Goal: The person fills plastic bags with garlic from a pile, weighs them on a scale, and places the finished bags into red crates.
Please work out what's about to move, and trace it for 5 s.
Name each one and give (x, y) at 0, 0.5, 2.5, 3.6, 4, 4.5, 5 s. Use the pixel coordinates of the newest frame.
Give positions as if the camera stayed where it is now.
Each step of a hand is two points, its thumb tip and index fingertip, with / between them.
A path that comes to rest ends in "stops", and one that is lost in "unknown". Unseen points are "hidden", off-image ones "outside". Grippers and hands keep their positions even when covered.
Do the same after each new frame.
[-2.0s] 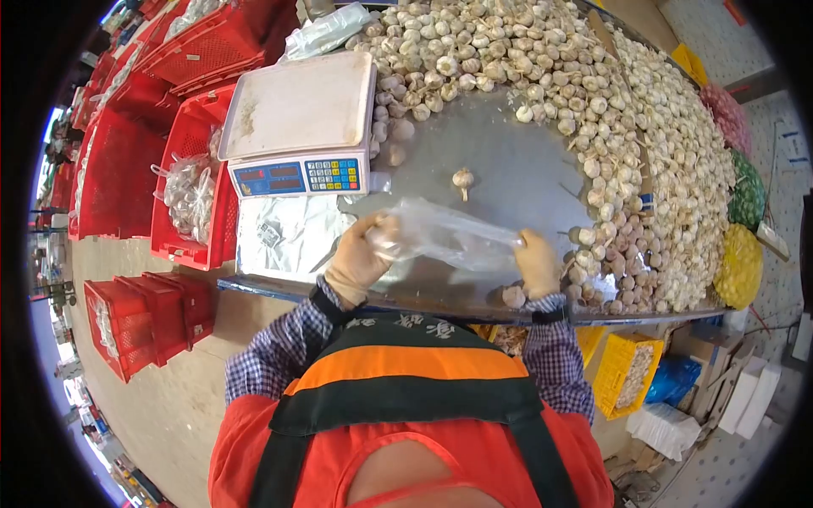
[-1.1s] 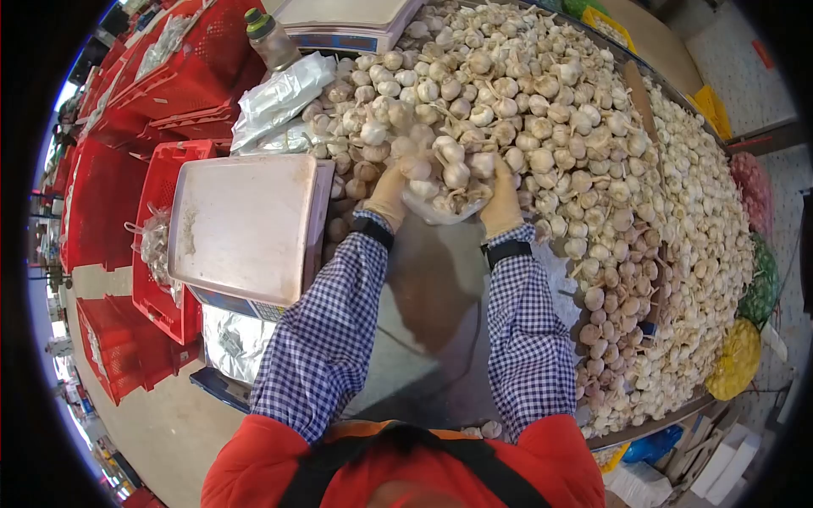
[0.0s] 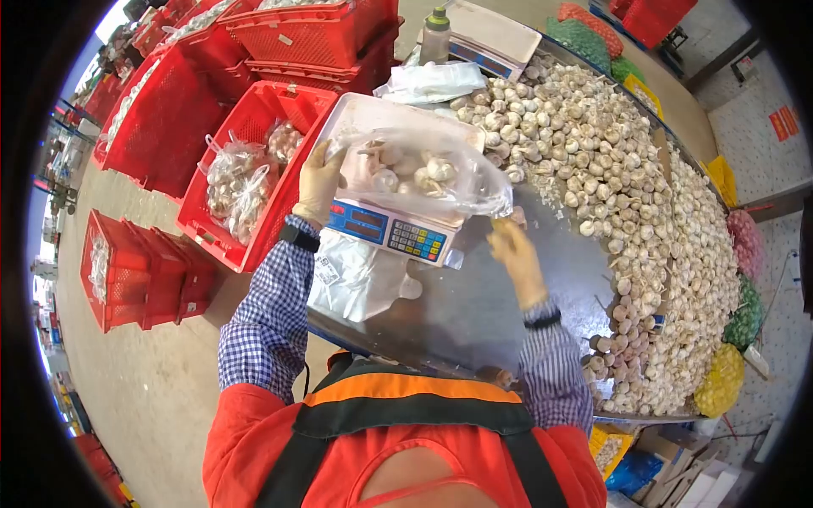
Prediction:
clear plastic garlic bag: (419, 171) (406, 162) (374, 279) (357, 284) (236, 174) stops
left hand: (346, 150)/(344, 139) (335, 142)/(330, 129) (313, 231)/(317, 224) (327, 266)/(337, 257) (307, 227)/(302, 211) (350, 264)/(347, 261) (364, 268)/(361, 246)
right hand: (494, 245)/(494, 228) (460, 325)/(470, 305) (405, 321)/(401, 320) (323, 291)/(333, 287) (407, 288)/(412, 289) (404, 285)/(411, 285) (378, 261)/(385, 266)

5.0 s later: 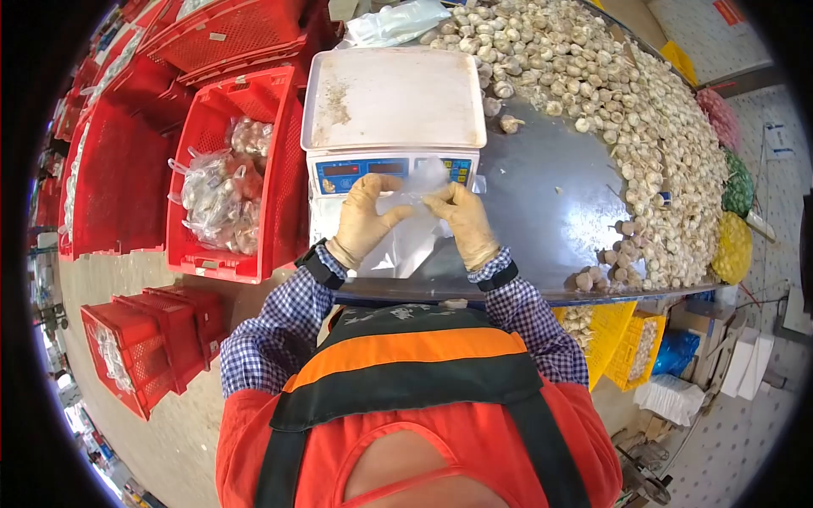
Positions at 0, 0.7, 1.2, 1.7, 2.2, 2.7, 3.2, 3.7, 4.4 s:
clear plastic garlic bag: (409, 213) (541, 256) (571, 211) (615, 181) (630, 166) (630, 154) (472, 87) (415, 74) (381, 85)
left hand: (414, 213)/(402, 193) (569, 229)/(582, 192) (534, 190)/(534, 184) (619, 149)/(618, 143) (643, 156)/(640, 145) (621, 113)/(622, 115) (385, 43)/(389, 40) (358, 78)/(348, 70) (332, 70)/(334, 72)
right hand: (426, 201)/(433, 205) (565, 214)/(564, 213) (617, 230)/(614, 224) (652, 205)/(641, 195) (651, 165)/(650, 163) (672, 178)/(665, 169) (546, 94)/(530, 89) (567, 127)/(575, 115) (387, 92)/(383, 59)

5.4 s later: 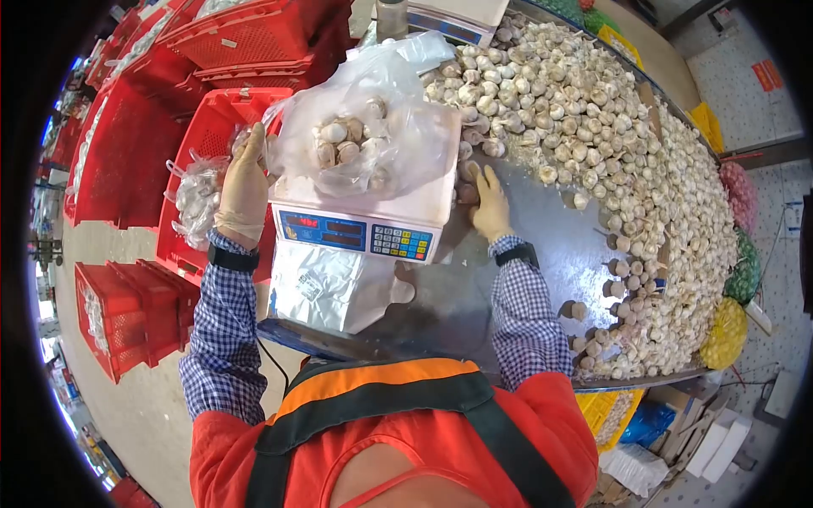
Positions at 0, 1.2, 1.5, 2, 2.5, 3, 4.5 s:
clear plastic garlic bag: (349, 133) (421, 212) (459, 332) (454, 316) (436, 295) (451, 310) (214, 189)
clear plastic garlic bag: hidden (305, 324) (305, 324) (305, 324) (305, 324) (305, 324) (347, 299)
left hand: (260, 127)/(273, 130) (236, 279)/(264, 233) (398, 327)/(418, 312) (448, 306)/(446, 293) (385, 282)/(398, 262) (421, 322)/(453, 316) (353, 275)/(342, 269)
right hand: (475, 202)/(476, 167) (577, 229)/(589, 202) (592, 280)/(576, 286) (486, 338)/(481, 332) (487, 336)/(486, 312) (467, 321)/(458, 330) (395, 300)/(394, 292)

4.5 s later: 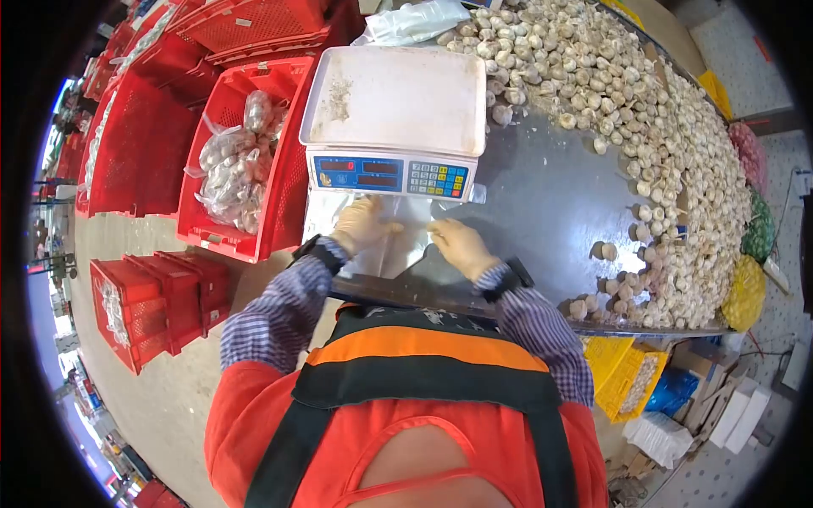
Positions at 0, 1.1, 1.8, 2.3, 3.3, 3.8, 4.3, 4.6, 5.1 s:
clear plastic garlic bag: (387, 235) (488, 242) (601, 258) (609, 68) (605, 128) (515, 20) (594, 73) (620, 138) (527, 272)
left hand: (391, 215)/(379, 210) (490, 238)/(478, 213) (564, 246)/(580, 223) (592, 65)/(593, 61) (580, 80)/(578, 79) (474, 34)/(478, 28) (567, 114)/(572, 104) (590, 169)/(598, 154) (492, 260)/(504, 251)
right hand: (434, 237)/(433, 230) (478, 229)/(478, 227) (609, 237)/(610, 238) (652, 69)/(651, 73) (642, 161)/(641, 143) (665, 101)/(671, 98) (640, 128)/(636, 127) (671, 246)/(672, 229) (633, 326)/(634, 320)

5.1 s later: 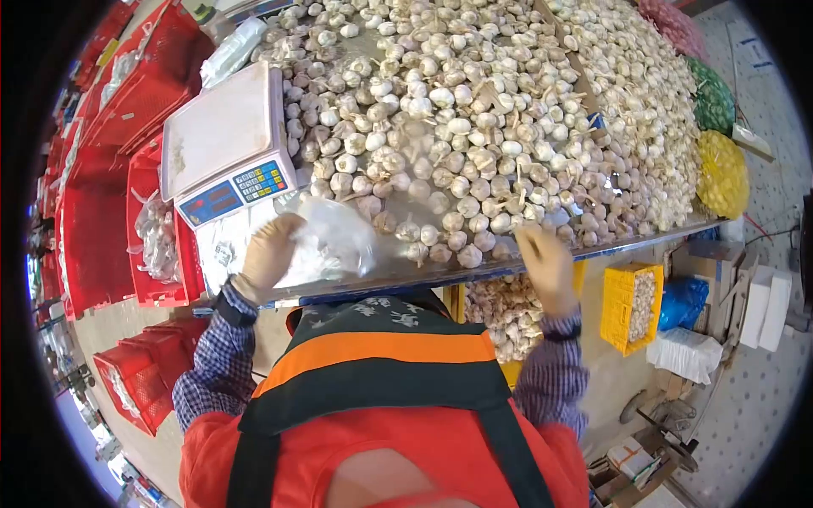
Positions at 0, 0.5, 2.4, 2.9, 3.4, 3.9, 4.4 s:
clear plastic garlic bag: (330, 235) (315, 302) (278, 275) (346, 260) (405, 207) (391, 208) (387, 218)
left hand: (288, 237)/(299, 223) (278, 302)/(283, 287) (224, 265)/(236, 262) (305, 285)/(311, 273) (386, 153)/(395, 159) (388, 171)/(398, 169) (353, 185)/(362, 183)
right hand: (528, 254)/(529, 246) (439, 122)/(447, 107) (333, 296)/(328, 271) (363, 275)/(377, 263) (443, 212)/(468, 200) (424, 212)/(426, 198) (449, 185)/(453, 176)

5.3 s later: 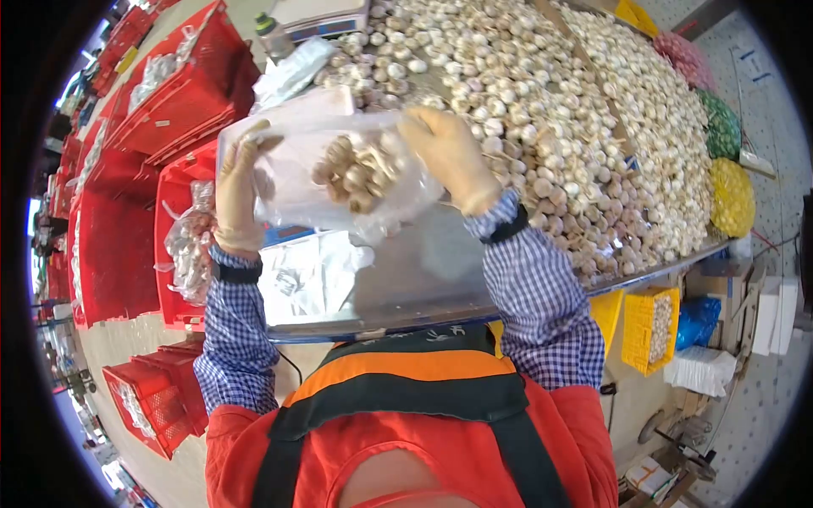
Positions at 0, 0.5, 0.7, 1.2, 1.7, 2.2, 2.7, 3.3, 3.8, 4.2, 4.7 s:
clear plastic garlic bag: (346, 171) (281, 153) (281, 153) (250, 158) (199, 167) (199, 167) (221, 161) (206, 166) (213, 161) (203, 161) (183, 154)
garlic bulb: hidden (391, 214) (379, 223) (277, 191) hidden hidden hidden hidden hidden hidden hidden
garlic bulb: hidden (381, 233) (381, 233) (381, 233) (347, 227) hidden hidden hidden hidden hidden hidden
garlic bulb: hidden hidden hidden hidden hidden (371, 145) (259, 149) hidden hidden hidden hidden
left hand: (252, 141)/(269, 127) (208, 176)/(205, 160) (176, 181)/(183, 167) (213, 174)/(208, 161) (208, 181)/(204, 169) (201, 184)/(197, 169) (248, 152)/(215, 124) (236, 133)/(198, 113) (186, 170)/(188, 168) (171, 149)/(163, 144) (167, 156)/(177, 157)
right hand: (401, 131)/(400, 129) (380, 166)/(389, 152) (389, 238)/(396, 212) (301, 203)/(303, 182) (340, 233)/(339, 214) (356, 158)/(364, 148) (247, 161)/(257, 131) (364, 217)/(366, 204) (288, 129)/(282, 125) (292, 130)/(274, 126) (306, 120)/(289, 109)

